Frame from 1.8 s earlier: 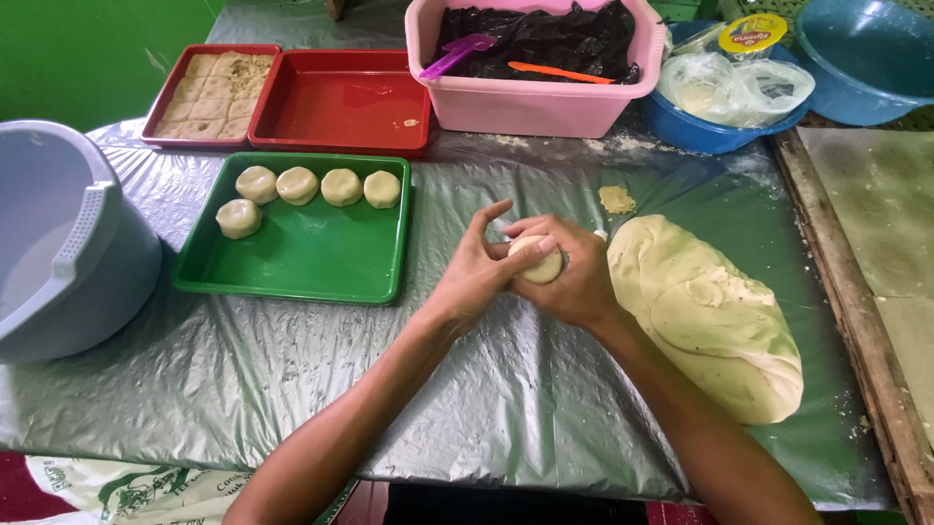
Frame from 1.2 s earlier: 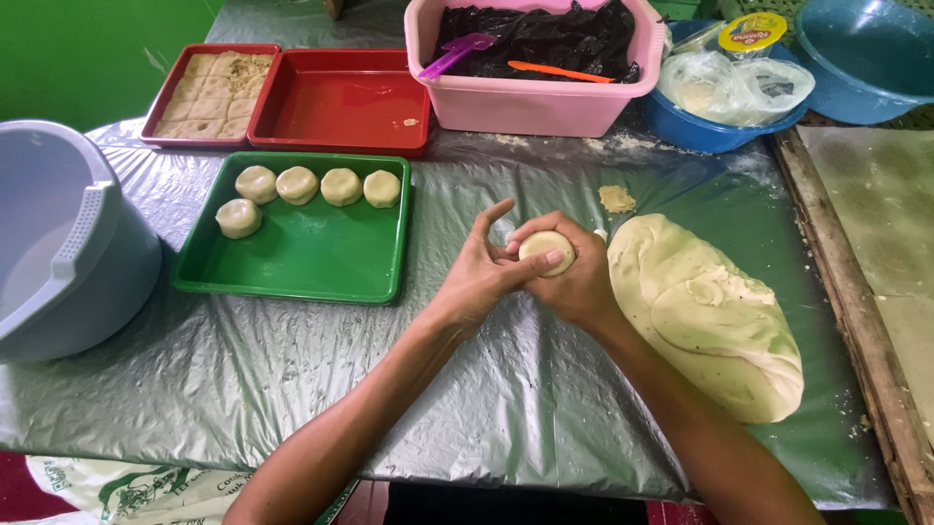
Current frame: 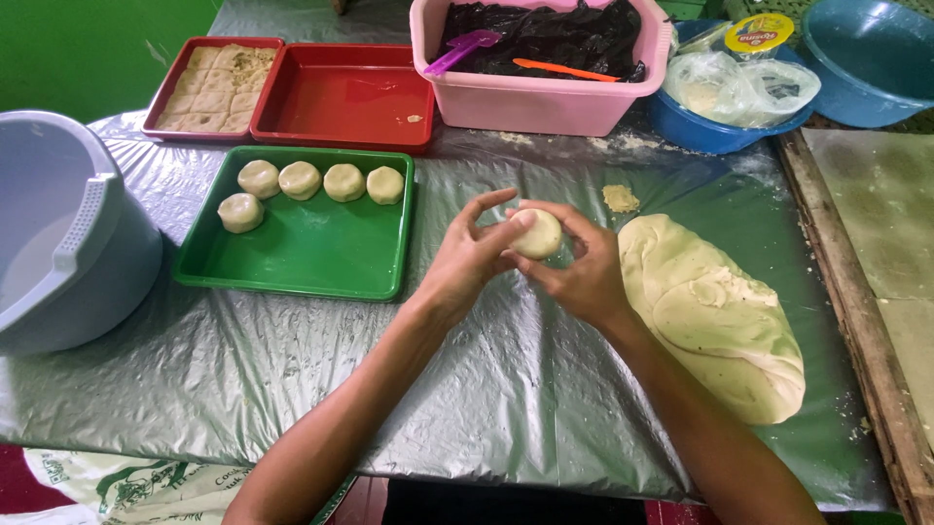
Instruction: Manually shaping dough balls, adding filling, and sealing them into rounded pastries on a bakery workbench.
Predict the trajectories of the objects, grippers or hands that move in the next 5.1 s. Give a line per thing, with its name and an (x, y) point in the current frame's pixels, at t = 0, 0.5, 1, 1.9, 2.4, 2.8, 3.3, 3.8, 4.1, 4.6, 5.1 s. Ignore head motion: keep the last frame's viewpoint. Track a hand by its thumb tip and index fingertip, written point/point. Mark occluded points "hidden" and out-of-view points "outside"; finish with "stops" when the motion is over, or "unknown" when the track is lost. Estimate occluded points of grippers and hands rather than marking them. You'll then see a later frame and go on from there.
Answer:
round pale dough ball: (536, 233) (518, 232) (523, 251) (502, 232) (521, 229) (527, 246) (503, 278) (356, 133) (249, 187) (250, 205) (259, 210)
left hand: (525, 216)/(511, 194) (566, 254)/(545, 237) (572, 276)/(551, 256) (487, 187)/(520, 200) (532, 229)/(514, 199) (542, 243)/(507, 201) (503, 268)/(484, 209) (451, 325)/(498, 285) (444, 361)/(492, 338) (448, 366)/(494, 342) (454, 367)/(497, 342)
right hand: (501, 257)/(518, 206) (510, 251)/(517, 204) (537, 245)/(510, 215) (507, 261)/(529, 176) (507, 251)/(521, 203) (503, 272)/(505, 204) (514, 291)/(478, 249) (396, 176)/(367, 113) (273, 210)/(256, 172) (261, 221)/(264, 189) (312, 188)/(308, 176)

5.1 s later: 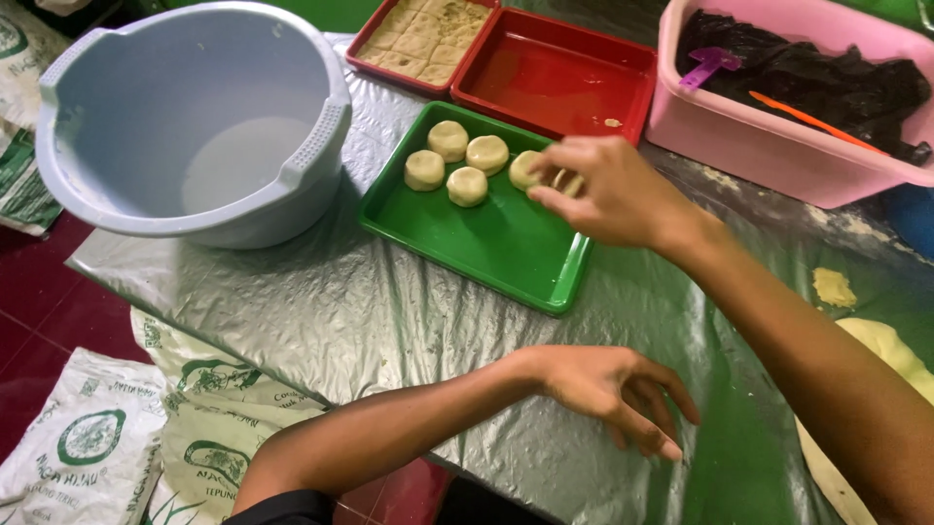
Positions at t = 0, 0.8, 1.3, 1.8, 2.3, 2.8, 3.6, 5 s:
left hand: (658, 448)/(687, 427) (795, 412)/(803, 389) (923, 393)/(930, 326) outside outside (927, 452)/outside (921, 449)/outside (919, 446)/(931, 382)
right hand: (540, 191)/(536, 176) outside outside/(926, 365) outside outside outside outside outside

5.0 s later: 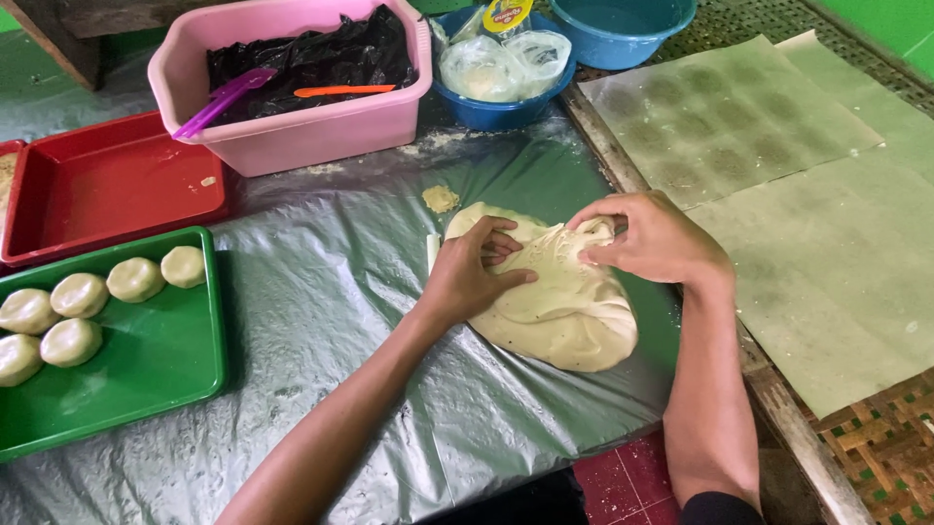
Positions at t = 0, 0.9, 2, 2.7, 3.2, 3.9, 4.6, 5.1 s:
small pale piece of dough: hidden (598, 223) (496, 249) (493, 253) (495, 256) stops
left hand: (529, 280)/(512, 230) (511, 239)/(512, 223) (532, 245)/(530, 239) (519, 228)/(532, 234) (518, 245)/(531, 229) (531, 254)/(535, 244) (476, 202)/(534, 229) (516, 251)/(535, 227)
right hand: (587, 263)/(579, 230) (592, 234)/(583, 209) (573, 247)/(558, 236) (524, 256)/(502, 190) (571, 255)/(571, 214) (578, 234)/(560, 225) (534, 242)/(504, 203) (563, 237)/(553, 204)

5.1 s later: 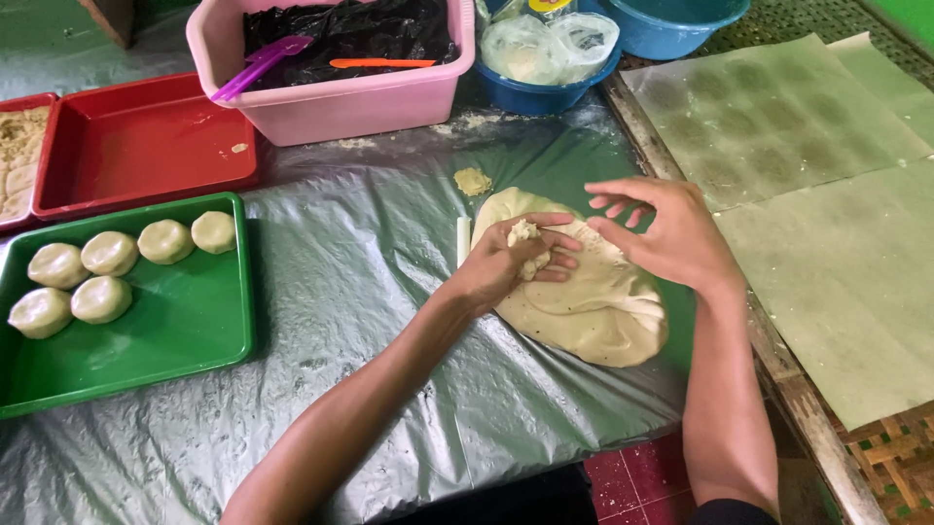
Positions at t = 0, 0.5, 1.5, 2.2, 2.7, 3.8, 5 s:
small pale piece of dough: (528, 246) (521, 258) (514, 244) (503, 238) hidden (309, 294) hidden
left hand: (547, 239)/(568, 215) (529, 203)/(545, 251) (531, 208)/(546, 235) (496, 186)/(503, 255) (485, 167)/(568, 177) (229, 227)/(341, 187) (283, 236)/(413, 250)
right hand: (599, 227)/(590, 192) (595, 225)/(581, 216) (516, 250)/(530, 239) (533, 231)/(532, 207) (507, 262)/(513, 192) (276, 334)/(287, 286) (353, 259)/(352, 252)

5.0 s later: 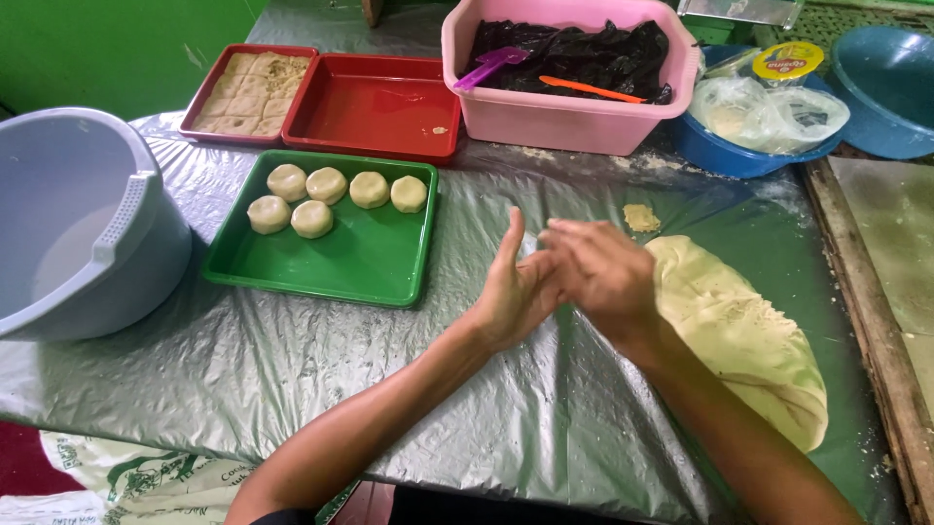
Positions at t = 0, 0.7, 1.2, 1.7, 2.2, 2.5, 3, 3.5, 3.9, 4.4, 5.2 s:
small pale piece of dough: hidden (545, 302) (570, 314) (520, 287) hidden hidden hidden (535, 268) (571, 257) (575, 264) (573, 268)
left hand: (504, 207)/(608, 253) (506, 234)/(571, 198) (532, 284)/(539, 201) (492, 214)/(467, 148) (624, 366)/(614, 228) (555, 264)/(513, 173) (587, 291)/(573, 183) (510, 195)/(514, 209) (584, 262)/(581, 249) (590, 268)/(588, 254) (585, 285)/(558, 214)
right hand: (548, 245)/(547, 239) (558, 263)/(550, 180) (578, 301)/(577, 184) (545, 278)/(524, 228) (599, 272)/(569, 220) (615, 261)/(543, 220) (607, 259)/(543, 223) (522, 302)/(534, 234) (548, 273)/(572, 223) (545, 270)/(558, 228) (537, 281)/(556, 220)

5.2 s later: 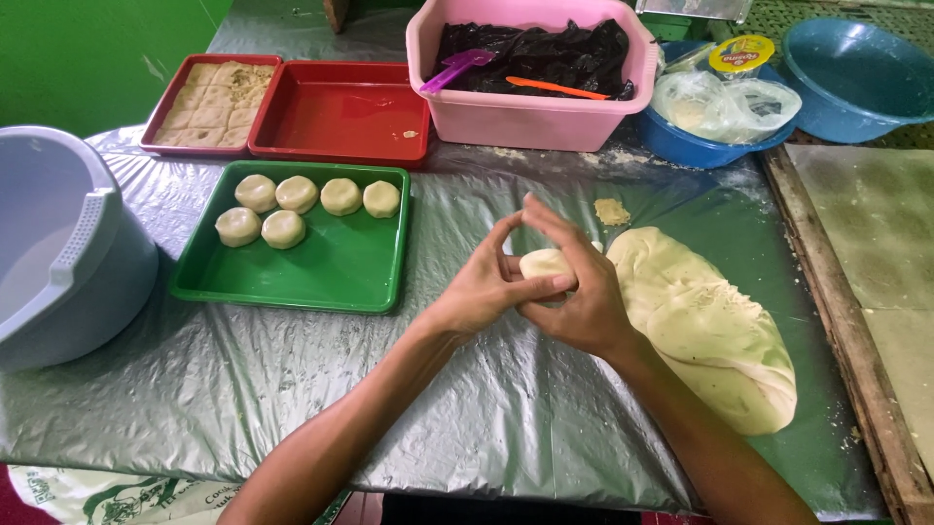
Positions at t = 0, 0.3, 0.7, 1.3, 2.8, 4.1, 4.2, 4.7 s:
small pale piece of dough: (546, 268) (549, 281) (548, 281) (550, 278) (558, 277) (541, 249) (536, 253) (525, 268)
left hand: (558, 285)/(530, 215) (558, 289)/(528, 213) (556, 269)/(524, 210) (566, 283)/(534, 213) (554, 259)/(520, 213) (566, 277)/(551, 243) (573, 272)/(560, 256) (579, 293)/(555, 276)
right hand: (511, 284)/(524, 222) (510, 290)/(515, 249) (505, 290)/(512, 248) (515, 284)/(523, 259) (512, 295)/(524, 227) (527, 265)/(535, 229) (520, 274)/(529, 220) (531, 268)/(513, 243)

